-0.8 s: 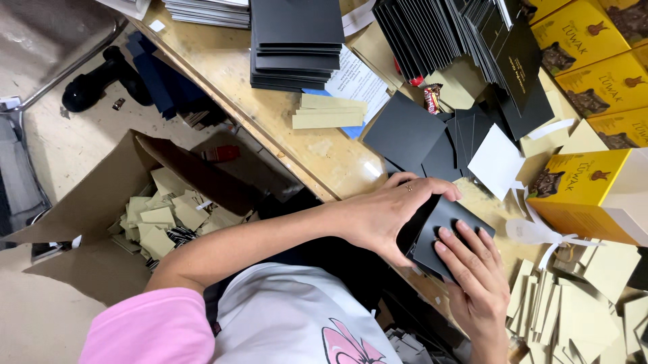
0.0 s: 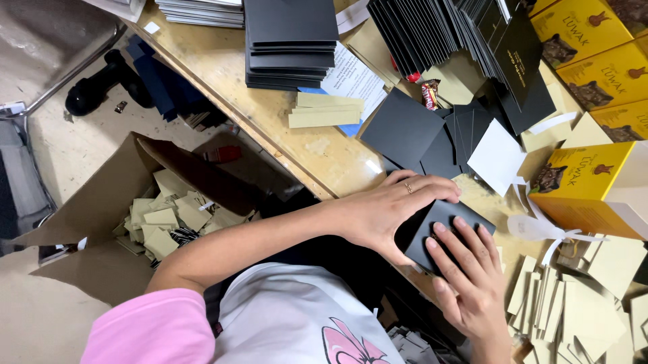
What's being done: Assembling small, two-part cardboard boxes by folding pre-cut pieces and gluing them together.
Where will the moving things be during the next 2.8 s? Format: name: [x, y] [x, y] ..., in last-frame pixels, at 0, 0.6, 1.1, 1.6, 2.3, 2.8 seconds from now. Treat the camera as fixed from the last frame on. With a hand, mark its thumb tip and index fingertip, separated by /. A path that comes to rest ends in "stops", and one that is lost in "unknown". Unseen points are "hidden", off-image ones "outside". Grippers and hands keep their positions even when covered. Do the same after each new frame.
small black cardboard box with gold lettering: [449, 239] [452, 242] [461, 241] [467, 242] [456, 245] [459, 242]
left hand: [420, 272]/[456, 203] [417, 272]/[463, 205] [427, 270]/[474, 206] stops
right hand: [440, 276]/[429, 243] [444, 294]/[494, 221] [449, 282]/[485, 236] [459, 287]/[452, 277] [451, 274]/[500, 224] [436, 265]/[512, 223]

